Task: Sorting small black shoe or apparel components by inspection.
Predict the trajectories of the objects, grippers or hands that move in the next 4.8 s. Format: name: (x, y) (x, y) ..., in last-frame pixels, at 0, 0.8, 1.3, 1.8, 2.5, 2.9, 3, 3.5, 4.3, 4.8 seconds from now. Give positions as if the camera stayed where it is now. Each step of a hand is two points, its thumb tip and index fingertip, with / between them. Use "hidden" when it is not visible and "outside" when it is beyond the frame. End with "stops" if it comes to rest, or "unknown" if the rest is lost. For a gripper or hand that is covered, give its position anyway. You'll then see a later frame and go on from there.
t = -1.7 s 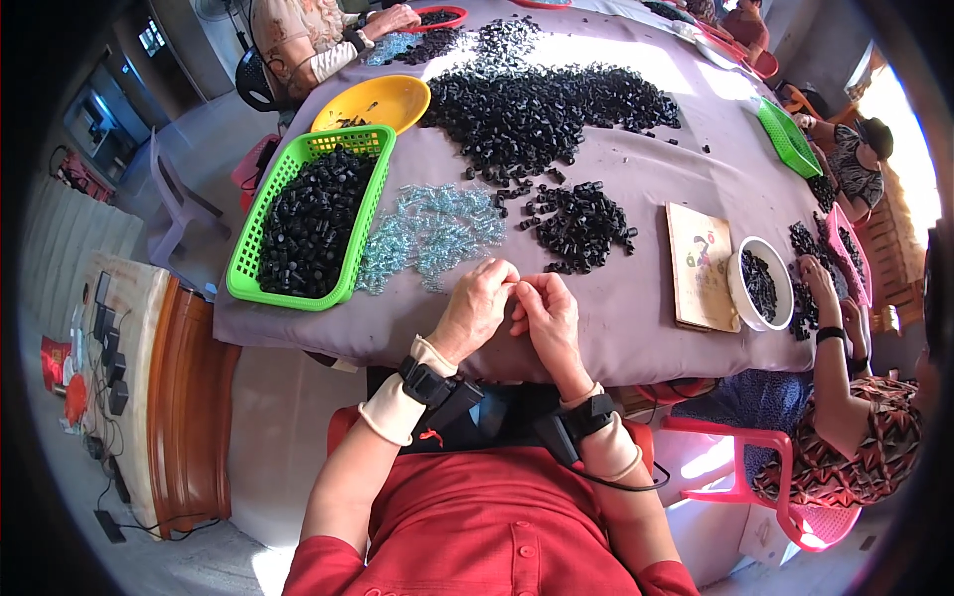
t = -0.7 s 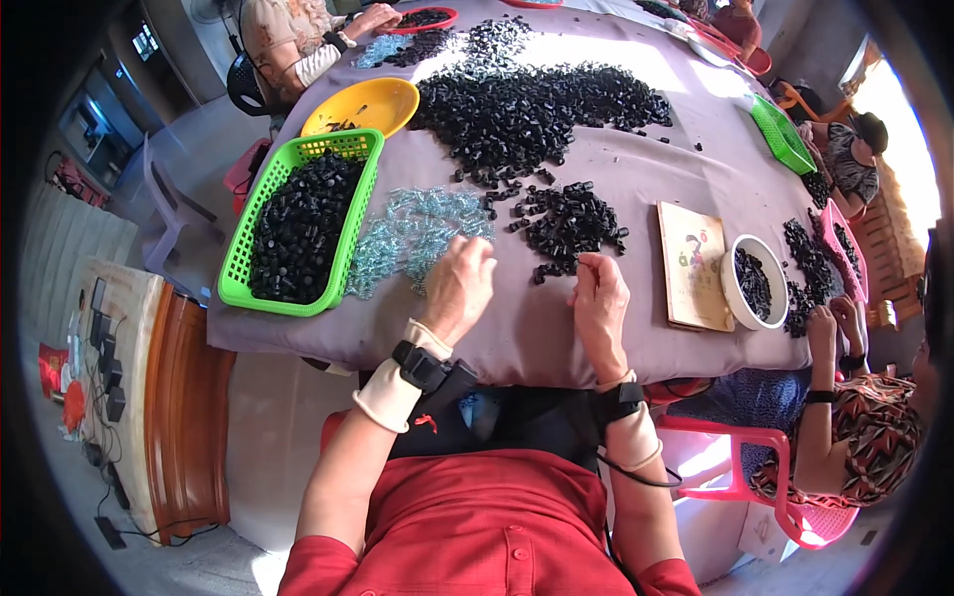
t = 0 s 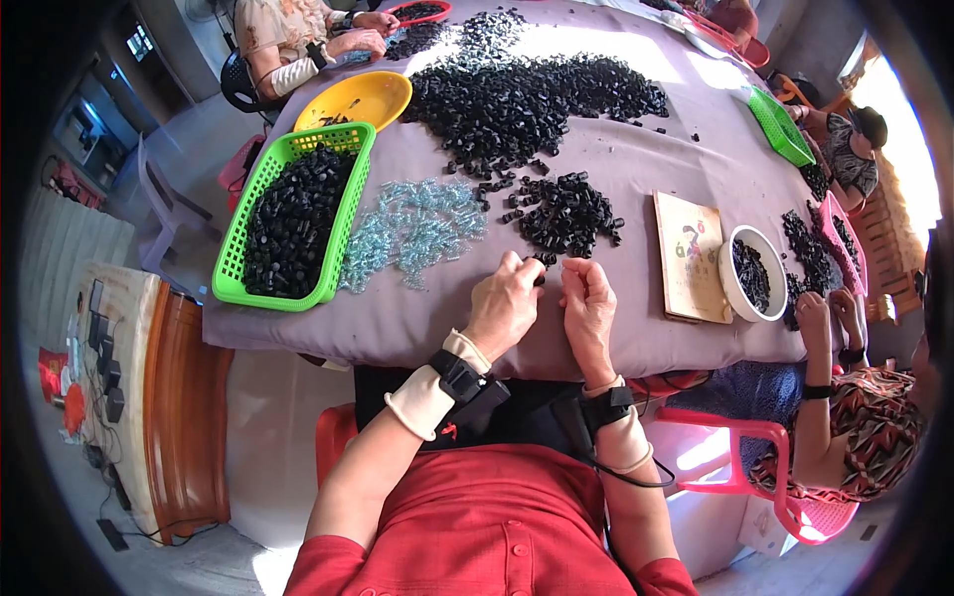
small black plastic cap: (538, 279) (507, 276) (507, 286) (511, 289) (503, 287) (505, 284) (507, 285) (505, 285) (507, 287) hidden
small black plastic insert: hidden hidden hidden hidden (527, 264) (532, 271) (533, 273) (523, 289) (508, 291) hidden
left hand: (535, 286)/(535, 273) (504, 277)/(509, 268) (501, 277)/(502, 278) (506, 279)/(507, 284) (495, 275)/(497, 277) (496, 278)/(506, 272) (496, 278)/(506, 272) (497, 279)/(504, 275) (501, 281)/(510, 280) (495, 281)/(503, 273)
right hand: (568, 272)/(567, 267) (521, 295)/(522, 288) (515, 296)/(520, 287) (509, 299)/(521, 285) (534, 276)/(539, 271) (530, 279)/(539, 270) (529, 279)/(537, 271) (520, 293)/(522, 284) (505, 297)/(513, 291) (497, 295)/(499, 276)

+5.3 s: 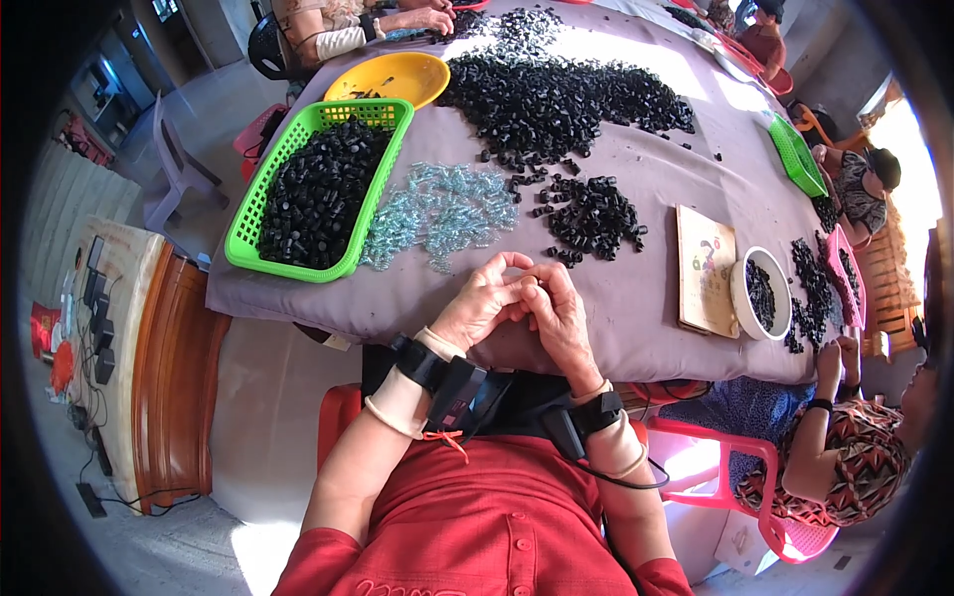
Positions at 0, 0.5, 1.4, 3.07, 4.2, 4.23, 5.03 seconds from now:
small black plastic cap: hidden hidden hidden (549, 281) (532, 269) (533, 268) (540, 272)
clear blue plastic piece: hidden hidden (513, 264) (564, 283) hidden hidden hidden
left hand: (527, 282)/(529, 266) (446, 214)/(459, 215) (504, 263)/(500, 260) (545, 281)/(551, 277) (525, 266)/(537, 262) (525, 266)/(536, 263) (534, 268)/(539, 269)
right hand: (524, 288)/(523, 277) (539, 283)/(537, 269) (534, 283)/(533, 273) (569, 284)/(570, 280) (543, 259)/(555, 260) (543, 260)/(555, 261) (550, 277)/(545, 278)

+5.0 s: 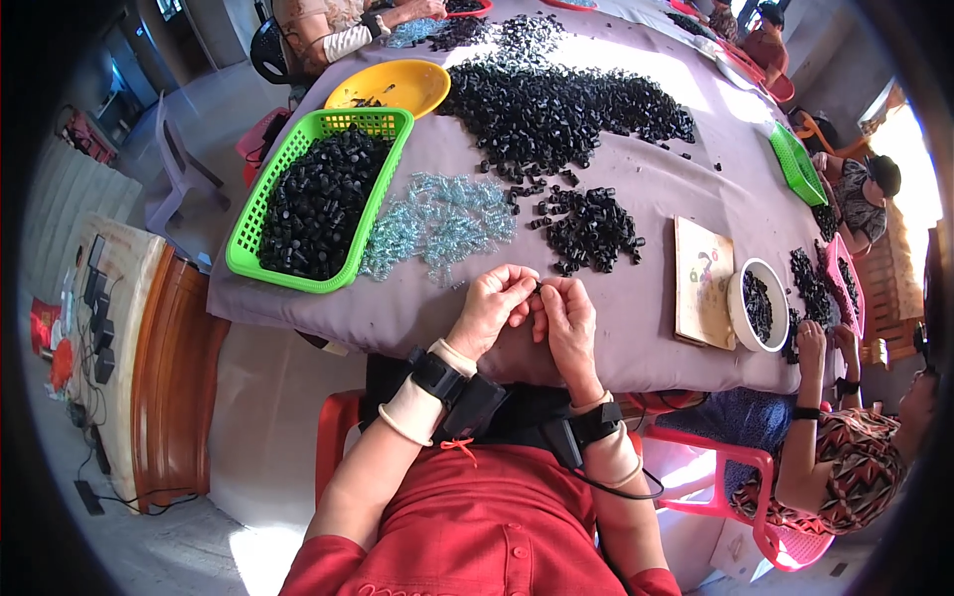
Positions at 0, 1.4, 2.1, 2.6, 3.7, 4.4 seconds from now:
left hand: (531, 279)/(536, 280) (526, 279)/(534, 278) (526, 275)/(536, 275) (524, 277)/(530, 268) (472, 233)/(479, 235) (463, 286)/(457, 282)
right hand: (547, 288)/(542, 289) (537, 294)/(539, 294) (535, 291)/(540, 294) (524, 290)/(527, 276) (543, 288)/(537, 278) (532, 291)/(529, 284)

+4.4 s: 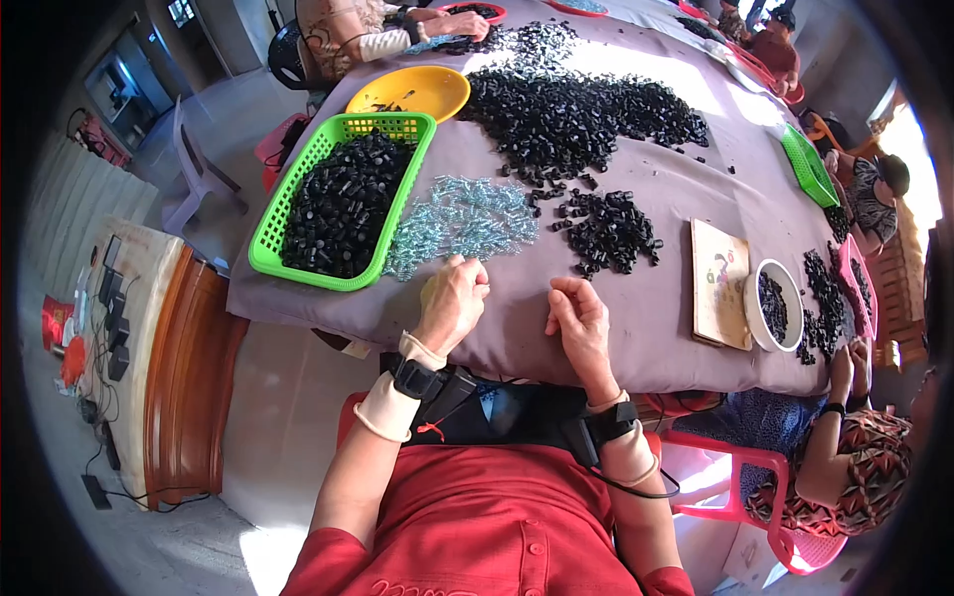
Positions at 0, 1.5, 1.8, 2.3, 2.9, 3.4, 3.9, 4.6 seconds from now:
left hand: (485, 288)/(480, 284) (571, 229)/(572, 227) (555, 273)/(563, 265) (563, 299)/(567, 287) (552, 279)/(560, 276) (543, 271)/(553, 271) unknown
right hand: (554, 293)/(551, 286) (580, 295)/(582, 294) (581, 294)/(584, 293) (574, 296)/(576, 292) (565, 289)/(570, 286) (587, 292)/(587, 279) (584, 292)/(585, 285) (577, 278)/(580, 270)

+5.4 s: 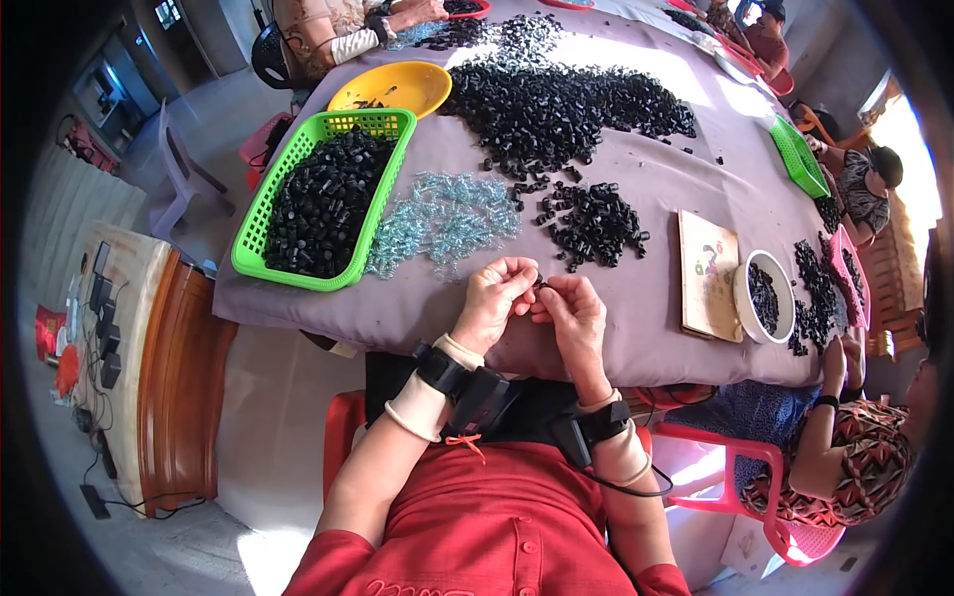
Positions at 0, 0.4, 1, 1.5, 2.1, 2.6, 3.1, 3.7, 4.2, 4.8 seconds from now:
small black plastic cap: (538, 282) (539, 279) hidden hidden (499, 241) hidden hidden hidden hidden hidden
clear blue plastic piece: hidden hidden hidden hidden hidden hidden (510, 239) (542, 281) hidden hidden
left hand: (529, 269)/(534, 268) (530, 269)/(535, 269) (533, 280)/(537, 275) (533, 284)/(534, 274) (479, 239)/(489, 232) (482, 241)/(479, 243) (500, 249)/(497, 243) (539, 268)/(535, 271) (578, 263)/(569, 256) (560, 256)/(555, 255)
right hand: (546, 291)/(547, 283) (542, 288)/(546, 285) (533, 291)/(540, 277) (532, 294)/(531, 285) (547, 288)/(542, 278) (550, 287)/(546, 279) (544, 295)/(541, 289) (547, 292)/(548, 283) (592, 285)/(592, 281) (585, 286)/(587, 283)

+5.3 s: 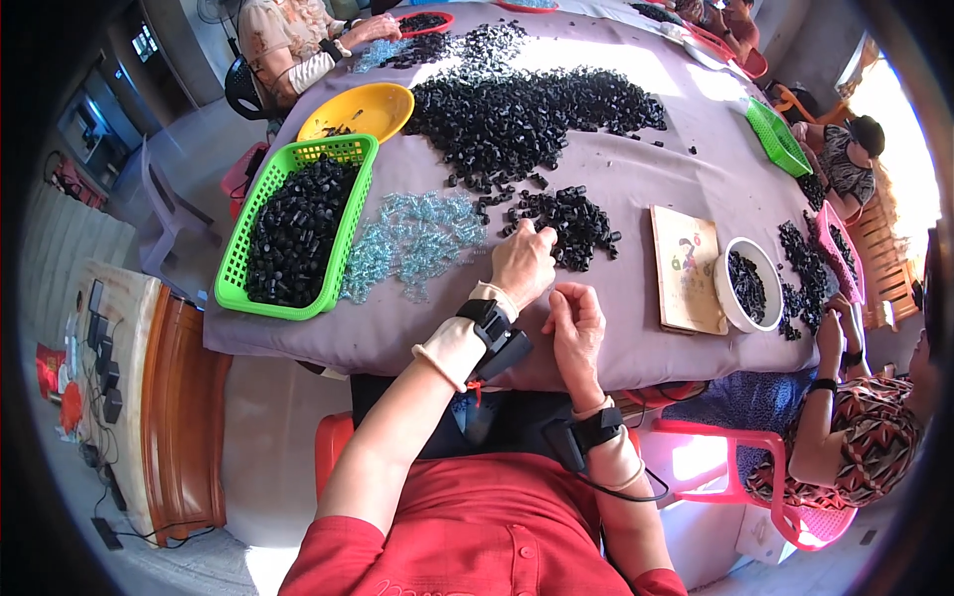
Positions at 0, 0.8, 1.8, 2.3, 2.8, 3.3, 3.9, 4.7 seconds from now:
small black plastic cap: hidden (533, 290) (525, 292) (518, 288) stops
left hand: (549, 257)/(548, 242) (527, 284)/(536, 283) (517, 283)/(525, 289) (509, 281)/(520, 286) (501, 281)/(508, 284) stops
right hand: (555, 295)/(556, 292) (547, 298)/(547, 293) (533, 302)/(534, 296) (525, 294)/(526, 287) (547, 275)/(546, 263) (545, 270)/(552, 266) (547, 280)/(553, 275) (749, 275)/(758, 271)

